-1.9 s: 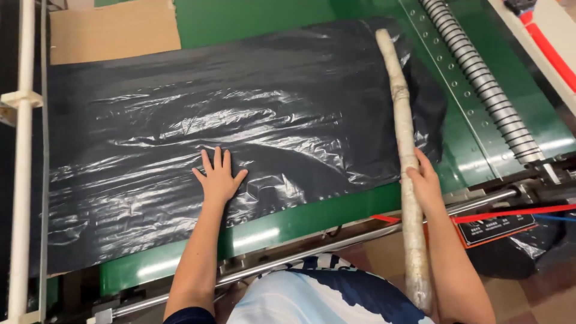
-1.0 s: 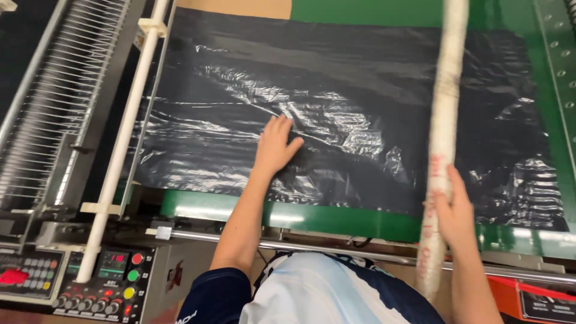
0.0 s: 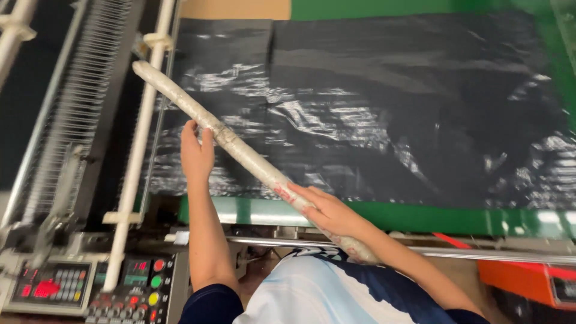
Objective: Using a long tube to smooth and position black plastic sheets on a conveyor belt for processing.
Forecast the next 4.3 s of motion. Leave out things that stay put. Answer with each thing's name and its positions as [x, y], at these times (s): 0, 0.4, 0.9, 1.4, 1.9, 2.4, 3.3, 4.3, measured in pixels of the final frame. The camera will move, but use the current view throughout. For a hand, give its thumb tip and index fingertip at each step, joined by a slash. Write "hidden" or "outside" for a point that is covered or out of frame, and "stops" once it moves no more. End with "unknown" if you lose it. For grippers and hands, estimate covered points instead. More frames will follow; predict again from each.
long white tube with red writing: [255, 164] [434, 178] [504, 190] [296, 147] [332, 151] [505, 199] [270, 158] [461, 159]
black plastic sheet: [212, 99] [337, 121] [340, 123] [358, 113] [358, 113] hidden hidden hidden
black plastic sheet: hidden hidden hidden hidden [274, 110] [330, 121] [357, 119] hidden
left hand: [208, 128]/[194, 121] [268, 113]/[253, 102] [286, 124]/[272, 108] [223, 115]/[214, 104] [234, 119]/[221, 111] [270, 128]/[256, 114] [216, 119]/[210, 107] [272, 131]/[256, 115]
right hand: [309, 208]/[291, 185] [435, 190]/[440, 167] [508, 203]/[520, 176] [359, 215]/[346, 190] [368, 204]/[360, 176] [510, 222]/[519, 193] [338, 225]/[323, 199] [456, 200]/[470, 183]

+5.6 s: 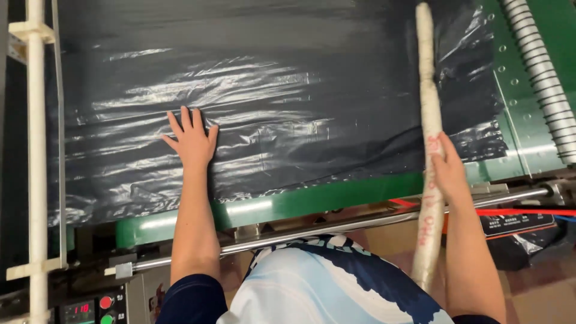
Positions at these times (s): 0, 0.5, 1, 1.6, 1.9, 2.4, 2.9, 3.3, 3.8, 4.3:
long white tube with red writing: [433, 144] [360, 118] [182, 164] [428, 147] [450, 152] [277, 122] [255, 143] [427, 143] [454, 133] [408, 112]
black plastic sheet: [275, 99] [282, 97] [295, 107] hidden hidden hidden hidden hidden hidden hidden
black plastic sheet: hidden hidden [89, 125] [284, 101] [285, 98] [303, 95] [303, 95] hidden hidden hidden
black plastic sheet: hidden hidden hidden hidden hidden hidden [181, 103] [265, 99] [284, 98] [286, 96]
left hand: [215, 127]/[197, 112] [207, 116]/[190, 101] [132, 134]/[108, 123] [215, 94]/[195, 81] [224, 98]/[204, 86] [169, 103]/[154, 88] [156, 117]/[142, 108] [209, 123]/[188, 107] [225, 127]/[203, 111] [195, 101]/[173, 89]
right hand: [436, 157]/[442, 132] [380, 159]/[373, 115] [252, 200]/[224, 176] [427, 138]/[433, 117] [451, 136]/[462, 119] [303, 163]/[296, 134] [290, 179]/[276, 155] [430, 144]/[434, 122] [458, 132]/[462, 116] [416, 144]/[420, 113]

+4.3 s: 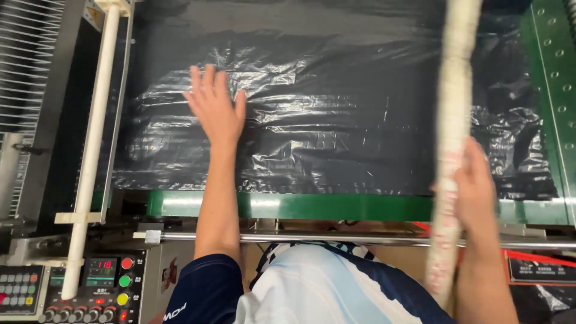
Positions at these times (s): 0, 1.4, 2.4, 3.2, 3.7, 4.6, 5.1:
long white tube with red writing: [453, 135] [476, 172] [455, 173] [217, 115] [220, 90] [367, 98] [243, 124]
black plastic sheet: hidden hidden [313, 102] [350, 110] [350, 110] hidden hidden
left hand: [241, 90]/[224, 75] [265, 117]/[250, 98] [262, 128]/[248, 107] [196, 54]/[206, 53] [230, 88]/[226, 100] [370, 41]/[365, 40] [85, 97]/[93, 82]
right hand: [456, 169]/[466, 138] [480, 155]/[493, 141] [460, 170]/[465, 148] [561, 279]/[561, 278] [522, 258]/[524, 272] [368, 157]/[407, 110] [312, 193]/[304, 158]

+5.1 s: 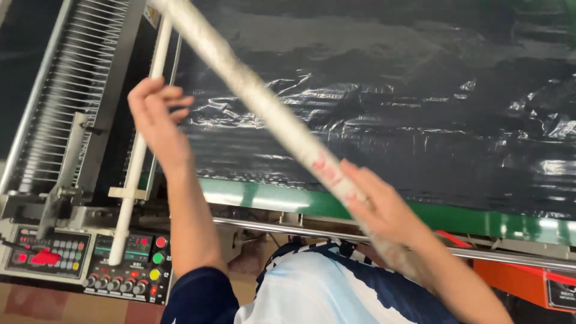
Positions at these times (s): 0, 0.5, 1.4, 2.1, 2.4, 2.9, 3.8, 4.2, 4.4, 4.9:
long white tube with red writing: [286, 128] [300, 127] [328, 125] [260, 137] [274, 138] [477, 187] [519, 184] [456, 151] [344, 128] [257, 151]
black plastic sheet: hidden hidden hidden hidden [244, 90] [372, 120] [385, 113] [394, 120] stops
left hand: [153, 95]/[160, 82] [212, 99]/[216, 98] [239, 116]/[244, 111] [219, 110]/[219, 107] [232, 107]/[231, 105] [306, 142]/[299, 122] [339, 175]/[339, 154] [305, 112]/[303, 98] [250, 95]/[248, 83] [200, 106]/[193, 98]
right hand: [350, 201]/[344, 166] [357, 228]/[356, 194] [354, 204]/[358, 175] [301, 183]/[288, 158] [315, 181]/[304, 159] [485, 192]/[492, 170] [507, 196]/[526, 178] [451, 180]/[471, 146] [376, 188]/[376, 154] [314, 205]/[298, 181]

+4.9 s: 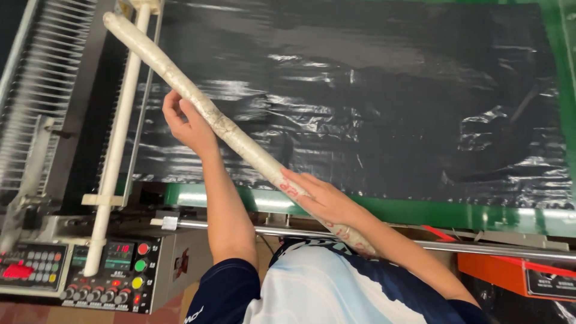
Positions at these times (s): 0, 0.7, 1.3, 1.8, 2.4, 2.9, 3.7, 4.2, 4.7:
long white tube with red writing: [241, 144] [504, 194] [299, 132] [302, 137] [510, 193] [480, 159] [423, 151] [497, 177] [442, 126]
black plastic sheet: [203, 90] [336, 104] [354, 105] [354, 105] hidden hidden hidden hidden hidden
black plastic sheet: hidden hidden hidden [247, 99] [336, 106] [344, 105] hidden hidden hidden
black plastic sheet: hidden hidden hidden hidden hidden hidden [316, 97] [334, 104] [349, 99]
left hand: [182, 99]/[173, 92] [269, 118]/[257, 105] [218, 97]/[198, 84] [232, 102]/[215, 89] [285, 124]/[270, 106] [283, 119]/[269, 99] [248, 101]/[234, 88] [279, 91]/[261, 77] [255, 82]/[239, 65]
right hand: [301, 196]/[284, 173] [507, 189]/[522, 171] [335, 186]/[326, 159] [337, 189]/[328, 162] [515, 207]/[526, 186] [479, 173]/[491, 154] [427, 160]/[432, 138] [502, 179]/[508, 156] [448, 161]/[456, 132]

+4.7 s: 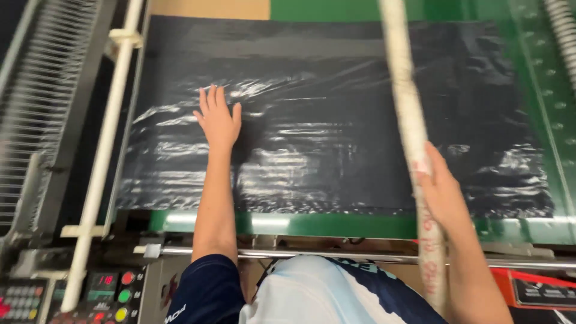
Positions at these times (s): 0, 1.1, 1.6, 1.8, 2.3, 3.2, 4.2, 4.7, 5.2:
long white tube with red writing: [414, 140] [514, 188] [422, 157] [297, 146] [368, 167] [343, 147] [476, 196] [477, 179] [342, 149]
black plastic sheet: hidden [327, 124] [335, 124] [339, 123] hidden hidden hidden hidden hidden
black plastic sheet: hidden hidden hidden hidden [289, 123] [334, 124] hidden hidden hidden
black plastic sheet: hidden hidden hidden hidden hidden hidden [318, 122] [323, 123] [331, 125]
left hand: [237, 105]/[221, 89] [316, 144]/[301, 121] [296, 130]/[285, 114] [216, 110]/[211, 97] [221, 117]/[208, 109] [214, 118]/[205, 105] [243, 113]/[226, 103] [258, 123]/[243, 110] [186, 107]/[178, 96]
right hand: [422, 172]/[428, 145] [504, 217]/[524, 193] [431, 201]/[437, 169] [322, 195]/[319, 168] [371, 176]/[369, 160] [364, 188]/[362, 158] [479, 205]/[488, 187] [478, 193]/[486, 172] [355, 179]/[358, 152]

